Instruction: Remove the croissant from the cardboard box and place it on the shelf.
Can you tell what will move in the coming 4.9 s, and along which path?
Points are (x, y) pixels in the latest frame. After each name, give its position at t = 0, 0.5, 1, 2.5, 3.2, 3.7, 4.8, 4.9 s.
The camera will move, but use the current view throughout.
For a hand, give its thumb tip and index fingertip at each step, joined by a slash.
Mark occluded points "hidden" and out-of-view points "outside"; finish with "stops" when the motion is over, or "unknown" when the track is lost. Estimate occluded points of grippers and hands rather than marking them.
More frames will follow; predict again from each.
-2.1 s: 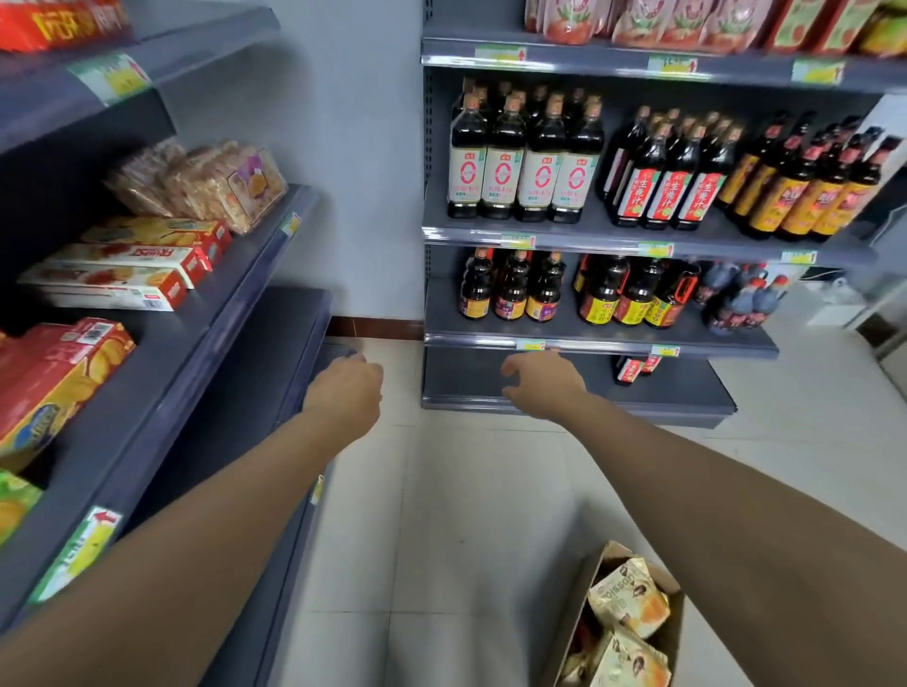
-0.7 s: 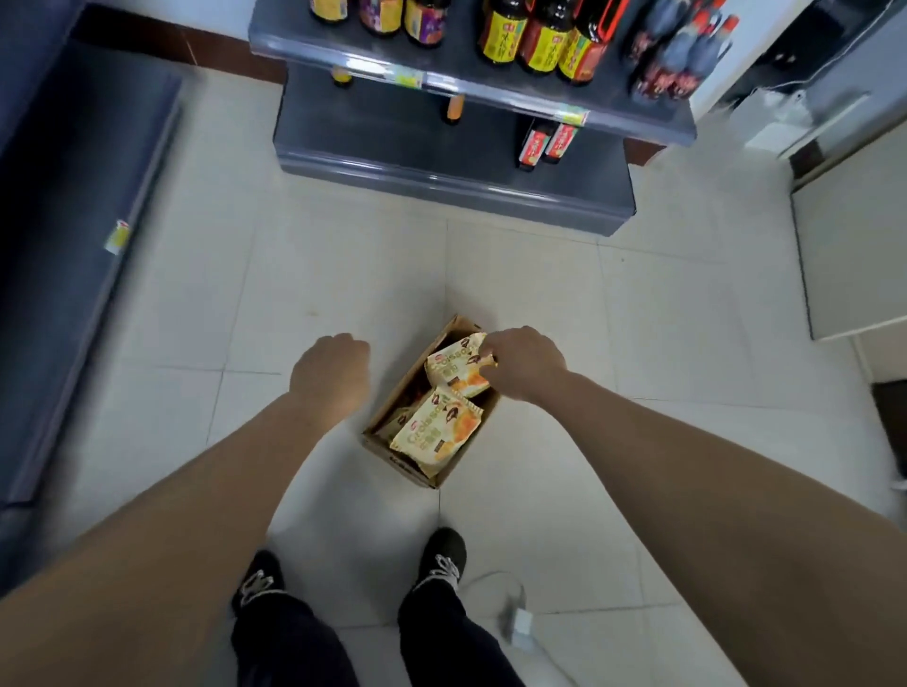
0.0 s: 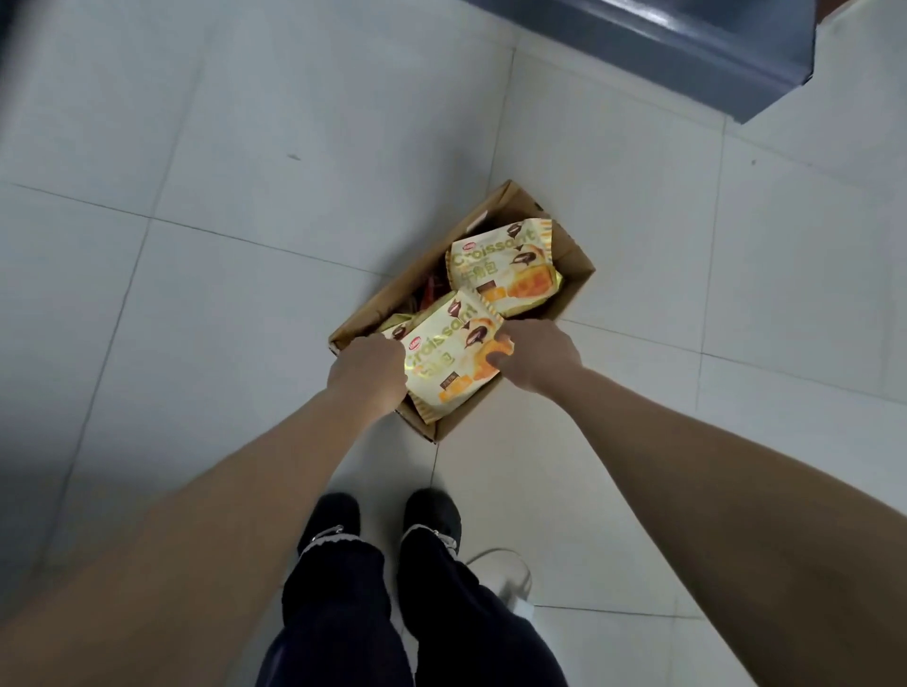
cream croissant packet: (451, 354) (448, 358) (428, 315) hidden hidden hidden hidden hidden
left hand: (397, 367)/(390, 358) (388, 356)/(390, 351) (355, 284)/(320, 273) unknown
right hand: (488, 352)/(496, 334) (470, 350)/(502, 318) (493, 275)/(508, 274) unknown

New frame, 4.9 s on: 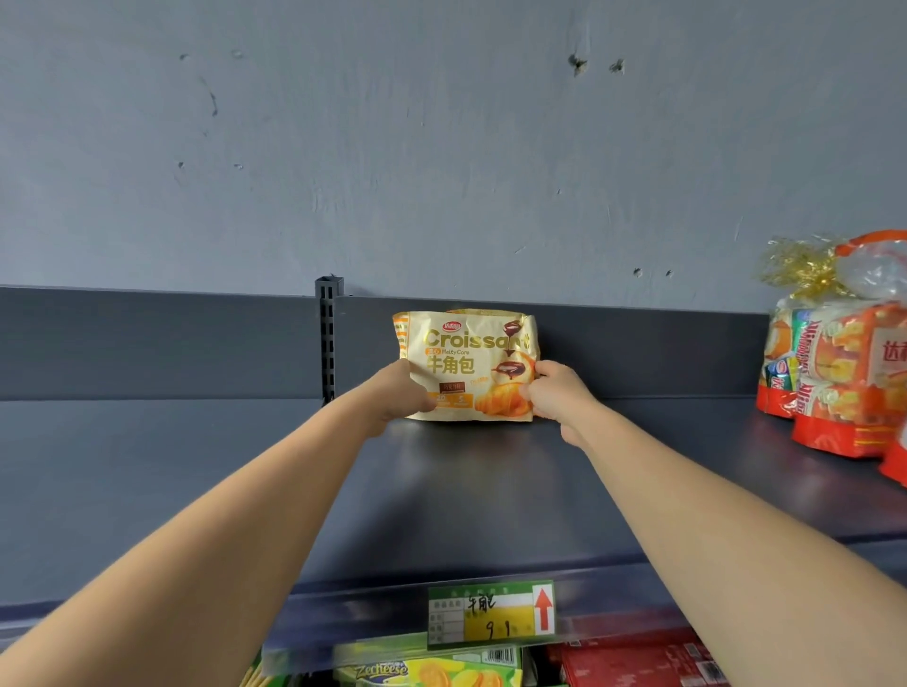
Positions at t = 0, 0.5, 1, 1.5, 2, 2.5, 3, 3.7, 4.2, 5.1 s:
left hand: (427, 407)/(420, 378) (431, 424)/(418, 402) (414, 436)/(402, 446) (418, 446)/(424, 428) (474, 589)/(464, 601) outside unknown
right hand: (525, 392)/(513, 374) (522, 398)/(518, 386) (528, 420)/(529, 407) (557, 459)/(551, 444) outside/(694, 650) unknown

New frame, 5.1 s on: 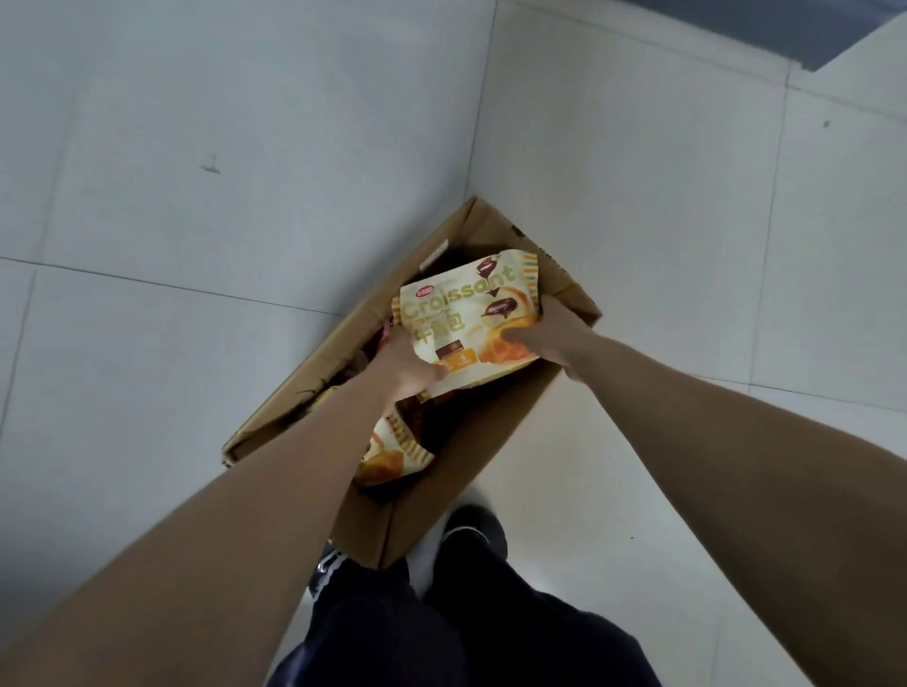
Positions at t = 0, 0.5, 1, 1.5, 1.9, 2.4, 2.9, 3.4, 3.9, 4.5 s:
cream croissant packet: (469, 317) (475, 289) hidden hidden hidden hidden hidden hidden hidden hidden
left hand: (448, 370)/(417, 327) (432, 343)/(405, 289) unknown
right hand: (500, 335)/(525, 310) (521, 311)/(538, 288) unknown

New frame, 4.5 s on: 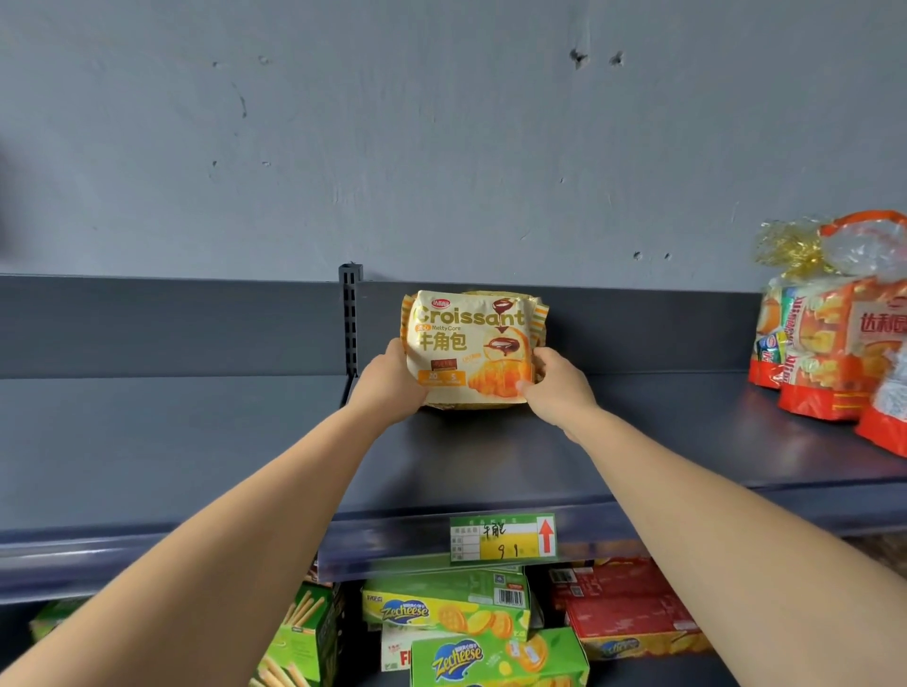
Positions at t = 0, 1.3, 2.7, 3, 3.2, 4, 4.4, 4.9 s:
cream croissant packet: (471, 348) (481, 329) stops
left hand: (422, 383)/(412, 354) (427, 520)/(434, 521) unknown
right hand: (519, 378)/(526, 353) (712, 635)/(701, 613) unknown

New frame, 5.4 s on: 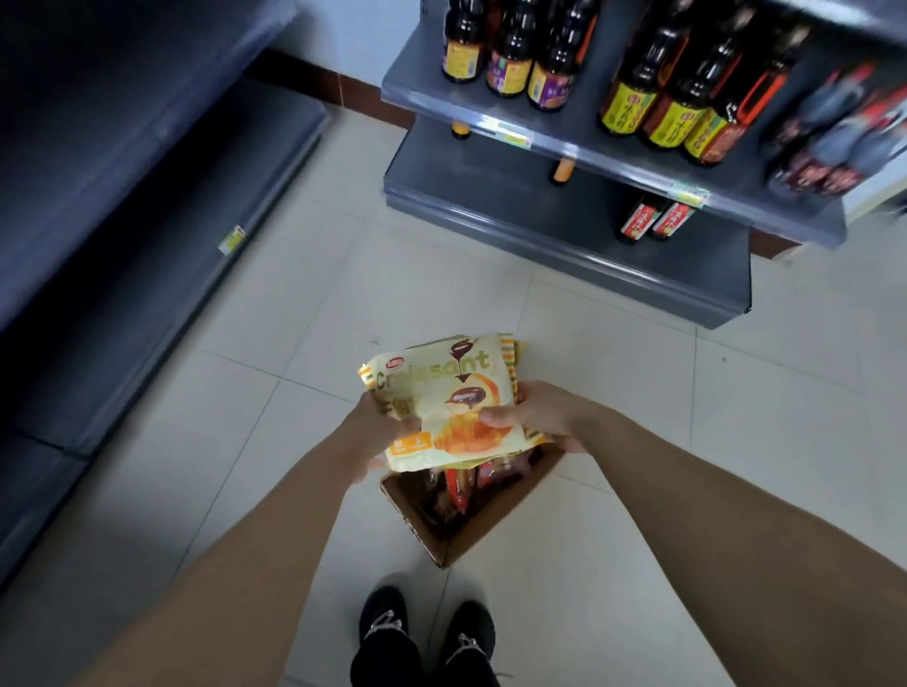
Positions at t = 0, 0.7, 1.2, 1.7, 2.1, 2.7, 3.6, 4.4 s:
cream croissant packet: (445, 402) (58, 71) hidden hidden hidden hidden hidden hidden
left hand: (421, 425)/(403, 399) outside unknown
right hand: (474, 425)/(476, 408) (193, 47)/(218, 59) unknown

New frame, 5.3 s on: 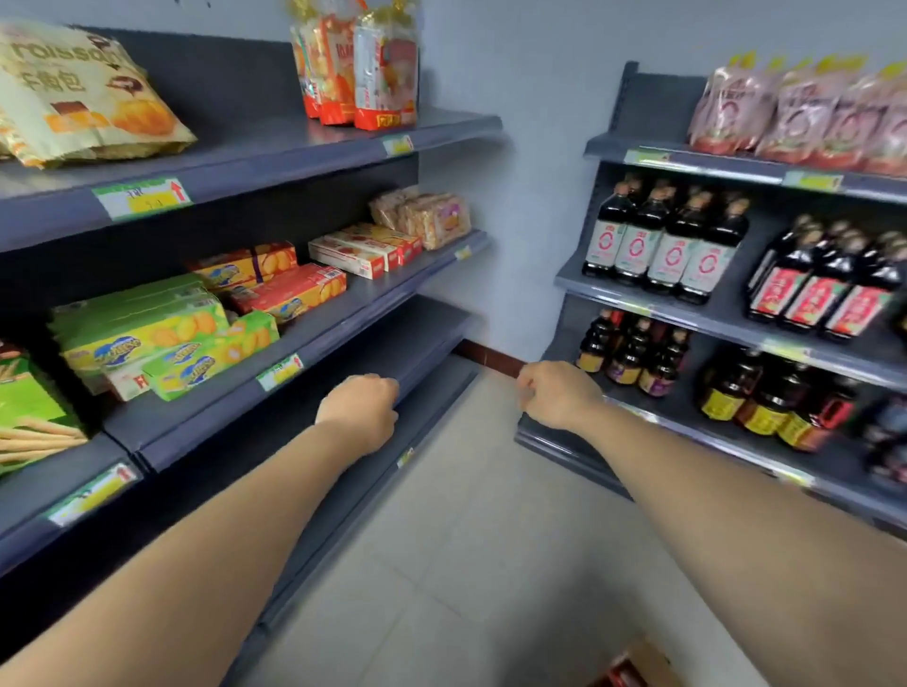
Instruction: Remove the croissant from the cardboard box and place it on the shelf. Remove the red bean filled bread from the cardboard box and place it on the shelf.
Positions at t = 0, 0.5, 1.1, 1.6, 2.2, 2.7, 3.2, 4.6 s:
red bean bread packet: hidden outside outside outside outside outside (701, 634) (287, 343)
red bean bread packet: hidden outside outside outside outside outside (646, 650) (122, 450)
left hand: (390, 409)/(384, 401) (555, 527)/(550, 515) (645, 620)/(642, 617) outside outside outside (639, 636)/(616, 615) (116, 464)/(60, 440)
right hand: (525, 399)/(516, 392) (693, 555)/(688, 546) (772, 676)/(762, 669) outside outside outside (712, 638)/(730, 620) (321, 293)/(330, 310)

